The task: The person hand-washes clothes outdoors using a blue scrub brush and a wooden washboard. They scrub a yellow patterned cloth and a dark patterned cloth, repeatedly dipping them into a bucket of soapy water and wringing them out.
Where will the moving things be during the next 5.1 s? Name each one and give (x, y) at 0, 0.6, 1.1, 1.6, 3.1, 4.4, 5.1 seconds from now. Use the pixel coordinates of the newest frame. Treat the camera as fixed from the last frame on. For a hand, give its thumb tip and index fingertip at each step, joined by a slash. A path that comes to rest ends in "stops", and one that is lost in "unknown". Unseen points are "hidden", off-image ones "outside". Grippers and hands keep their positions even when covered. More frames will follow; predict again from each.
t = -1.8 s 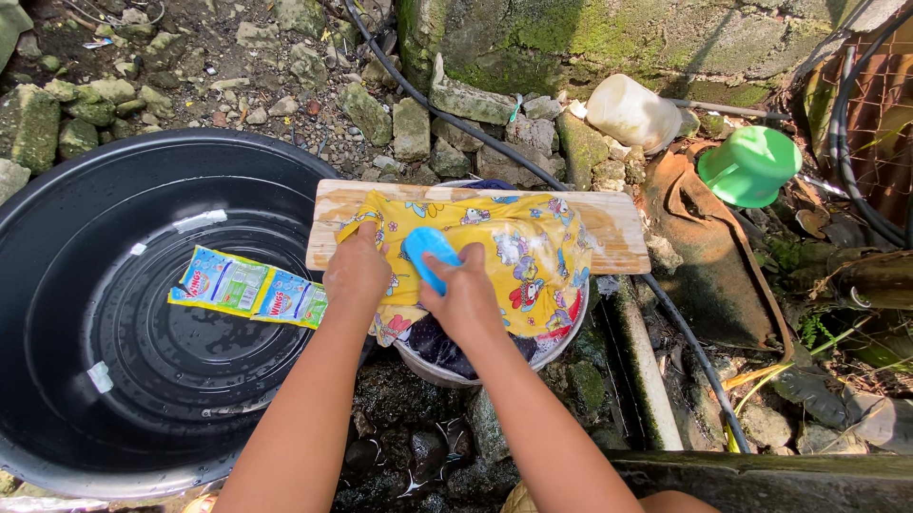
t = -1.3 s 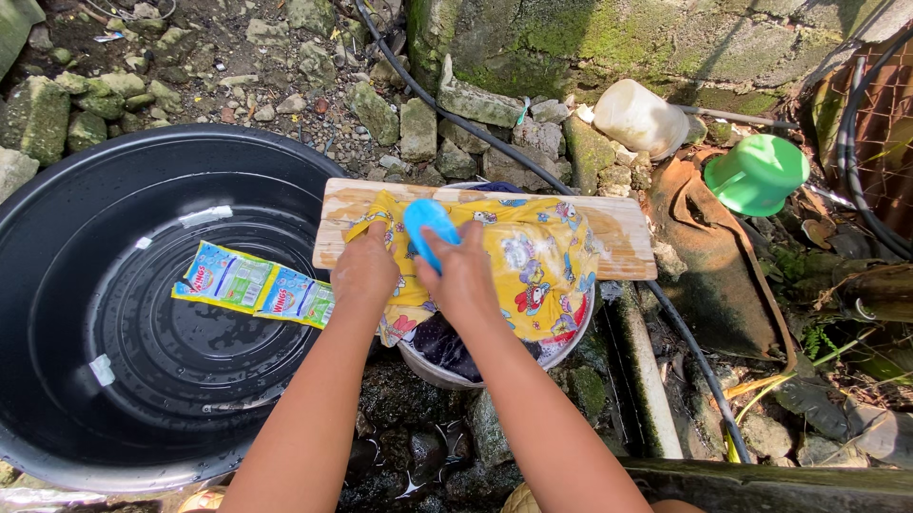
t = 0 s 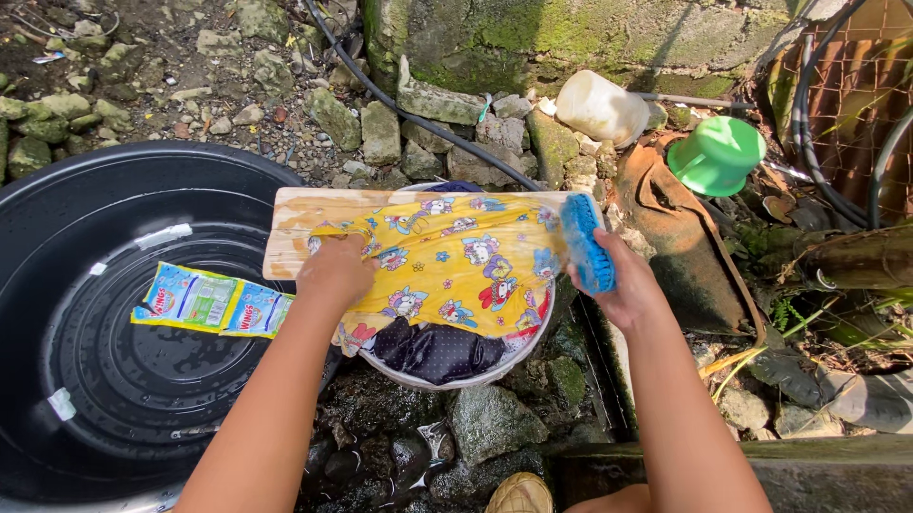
blue scrub brush: (586, 244) (607, 239) (611, 241) (568, 274) (654, 223) (432, 238) (412, 242)
yellow cartoon-print cloth: (445, 265) (420, 266) (425, 255) (468, 245) (478, 295) (428, 291) (434, 287)
left hand: (377, 262)/(359, 245) (560, 259)/(577, 248) (547, 240)/(551, 242) (511, 145)/(513, 135) (442, 290)/(444, 284) (357, 245)/(346, 252) (360, 245)/(350, 252)
right hand: (598, 227)/(585, 231) (623, 235)/(602, 237) (616, 248)/(587, 224) (595, 300)/(537, 267) (649, 228)/(638, 219) (420, 268)/(431, 243) (404, 273)/(411, 246)

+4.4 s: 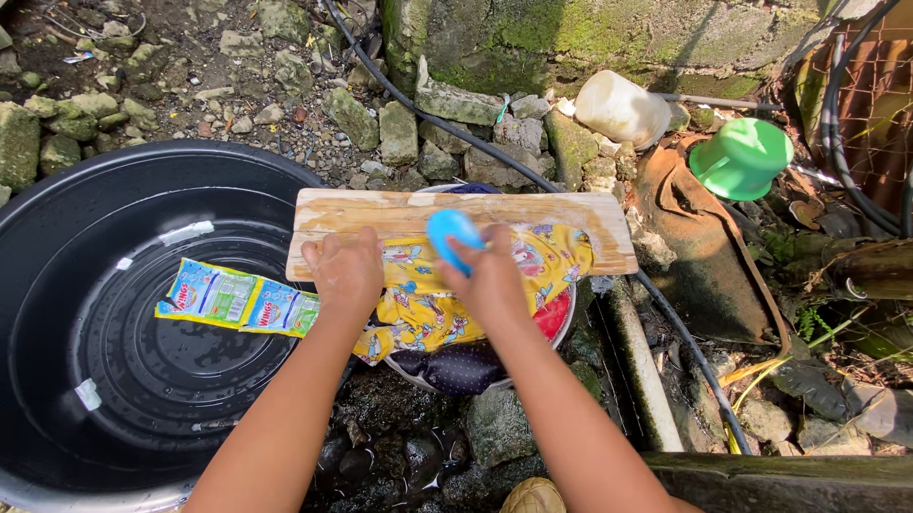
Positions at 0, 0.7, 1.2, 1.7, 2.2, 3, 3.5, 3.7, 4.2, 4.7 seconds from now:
blue scrub brush: (455, 239) (435, 243) (541, 231) (489, 236) (527, 205) (843, 161) (599, 202) (528, 194) (518, 234) (423, 254)
yellow cartoon-print cloth: (449, 292) (456, 288) (453, 290) (453, 299) (457, 302) (512, 230) (458, 278) (445, 286) (442, 285) (473, 278)
left hand: (380, 245)/(368, 252) (383, 246)/(372, 252) (386, 250)/(381, 252) (451, 220)/(459, 232) (476, 254)/(476, 239) (372, 217)/(357, 209) (371, 228)/(357, 218) (383, 243)/(370, 231) (369, 237)/(361, 247) (371, 237)/(363, 239)
right hand: (443, 270)/(454, 244) (427, 274)/(434, 247) (529, 249)/(546, 223) (499, 235)/(479, 215) (547, 212)/(516, 177) (893, 165)/(835, 150) (587, 200)/(625, 184) (508, 217)/(540, 183) (504, 259)/(515, 225) (417, 283)/(422, 252)

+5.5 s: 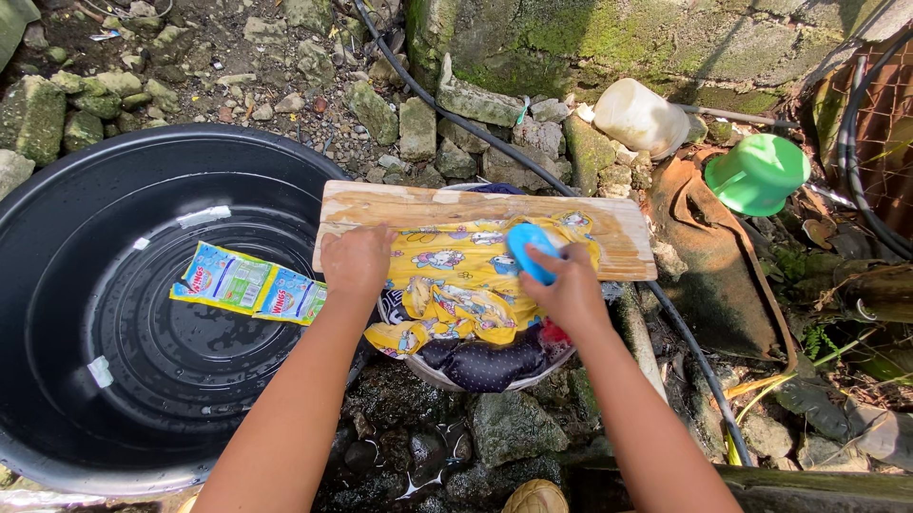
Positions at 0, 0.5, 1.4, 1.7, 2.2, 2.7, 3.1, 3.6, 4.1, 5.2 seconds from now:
blue scrub brush: (534, 252) (513, 261) (536, 265) (490, 322) (617, 264) (517, 201) (533, 229) (483, 236) (543, 266) (594, 276)
yellow cartoon-print cloth: (468, 281) (466, 285) (470, 269) (475, 211) (440, 229) (452, 259) (461, 252) (450, 251) (467, 245) (468, 223)
left hand: (392, 234)/(384, 235) (477, 205)/(486, 215) (480, 177)/(491, 196) (464, 153)/(492, 161) (429, 183)/(402, 141) (440, 262)/(414, 253) (423, 260)/(405, 252) (423, 260)/(406, 250) (442, 230)/(428, 224) (424, 168)/(431, 152)
right hand: (520, 276)/(527, 248) (514, 274)/(508, 216) (535, 283)/(523, 234) (497, 345)/(474, 290) (624, 289)/(591, 247) (496, 225)/(545, 179) (515, 247)/(525, 218) (473, 265)/(478, 233) (536, 275)/(530, 256) (600, 307)/(578, 250)

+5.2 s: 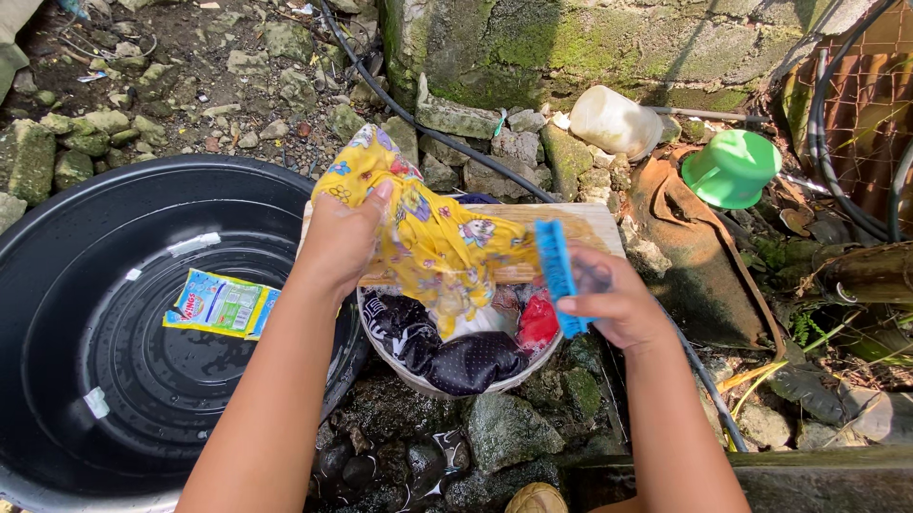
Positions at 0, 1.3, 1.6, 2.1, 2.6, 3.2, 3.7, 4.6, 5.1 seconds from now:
blue scrub brush: (561, 278) (481, 353) (459, 343) (636, 234) (407, 248) (420, 255) (526, 253) (636, 125) (383, 243)
yellow cartoon-print cloth: (435, 235) (466, 262) (445, 245) (437, 241) (469, 273) (465, 272) (445, 280) (486, 244) (457, 263)
left hand: (389, 186)/(396, 170) (420, 210)/(450, 215) (397, 181)/(438, 182) (381, 247)/(381, 212) (399, 276)/(382, 275) (388, 262)/(383, 266) (422, 270)/(378, 265) (406, 274)/(429, 235) (367, 252)/(356, 255)
right hand: (568, 308)/(546, 255) (501, 386)/(471, 346) (467, 376)/(446, 329) (637, 251)/(614, 222) (410, 276)/(410, 241) (421, 287)/(420, 256) (516, 254)/(549, 214) (636, 130)/(647, 110) (387, 274)/(382, 240)

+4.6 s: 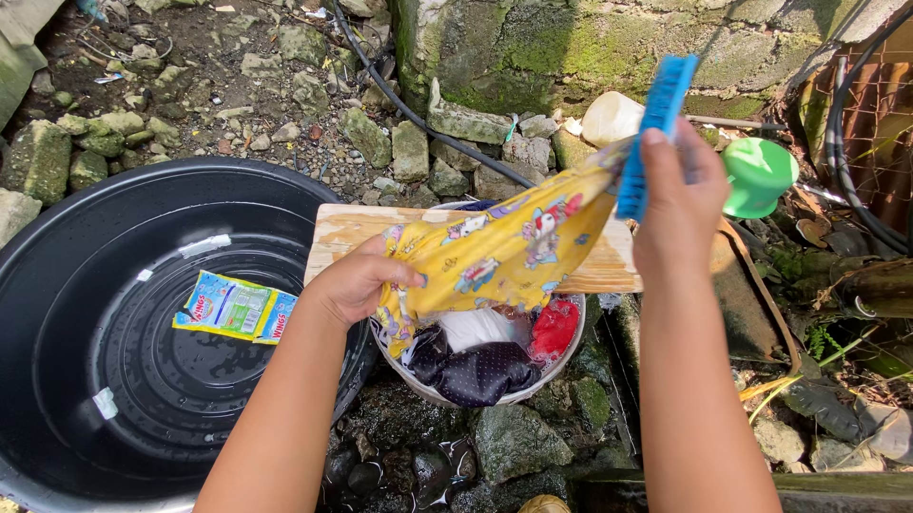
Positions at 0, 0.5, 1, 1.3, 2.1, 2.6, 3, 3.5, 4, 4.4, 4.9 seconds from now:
blue scrub brush: (655, 135) (395, 248) (489, 232) (439, 260) (537, 284) (533, 264) (650, 240) (416, 261) (547, 237) (457, 258) (571, 277)
yellow cartoon-print cloth: (499, 252) (467, 269) (434, 274) (448, 272) (467, 270) (464, 250) (489, 253) (490, 281) (459, 287) (467, 288) (476, 289)
left hand: (418, 281)/(441, 242) (377, 256)/(366, 260) (379, 257)/(361, 259) (378, 261)/(361, 259) (452, 281)/(453, 268) (448, 214)/(473, 208) (428, 191)/(434, 181) (400, 252)/(397, 270) (393, 253)/(383, 273) (394, 255)/(383, 272) (434, 270)/(411, 282)
right hand: (655, 141)/(666, 121) (398, 279)/(394, 245) (472, 258)/(482, 226) (436, 293)/(431, 257) (536, 277)/(535, 274) (552, 262)/(526, 252) (686, 245)/(631, 223) (412, 291)/(416, 257) (528, 256)/(540, 230) (450, 289)/(449, 257) (569, 276)/(575, 264)

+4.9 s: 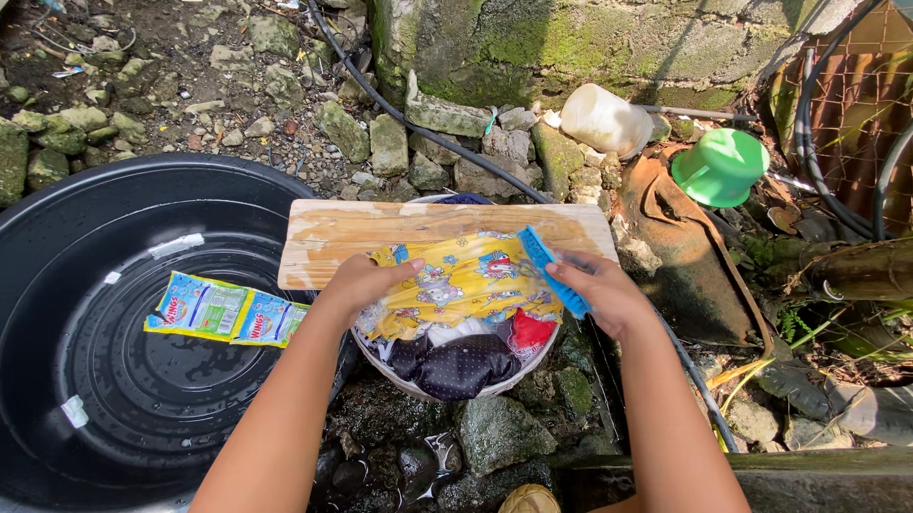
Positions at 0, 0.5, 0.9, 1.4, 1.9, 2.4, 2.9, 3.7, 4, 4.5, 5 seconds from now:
blue scrub brush: (553, 271) (575, 271) (668, 222) (555, 207) (462, 241) (401, 264) (527, 263) (643, 208) (703, 143) (466, 203) (505, 233)
yellow cartoon-print cloth: (459, 285) (461, 282) (473, 267) (462, 275) (441, 282) (468, 283) (444, 291) (483, 252) (508, 267) (435, 270) (440, 264)
left hand: (417, 267)/(394, 280) (414, 267)/(426, 262) (420, 278)/(440, 238) (389, 250)/(400, 243) (373, 248)/(372, 239) (373, 256)/(369, 244) (402, 273)/(395, 270) (422, 269)/(439, 234) (448, 310)/(464, 278) (386, 246)/(384, 240) (372, 258)/(363, 257)
right hand: (552, 269)/(557, 257) (577, 267)/(568, 262) (691, 231)/(660, 201) (549, 203)/(562, 189) (454, 269)/(458, 239) (407, 299)/(404, 265) (514, 277)/(564, 228) (660, 207)/(638, 189) (714, 162)/(696, 134) (455, 226)/(471, 199) (496, 257)/(504, 229)

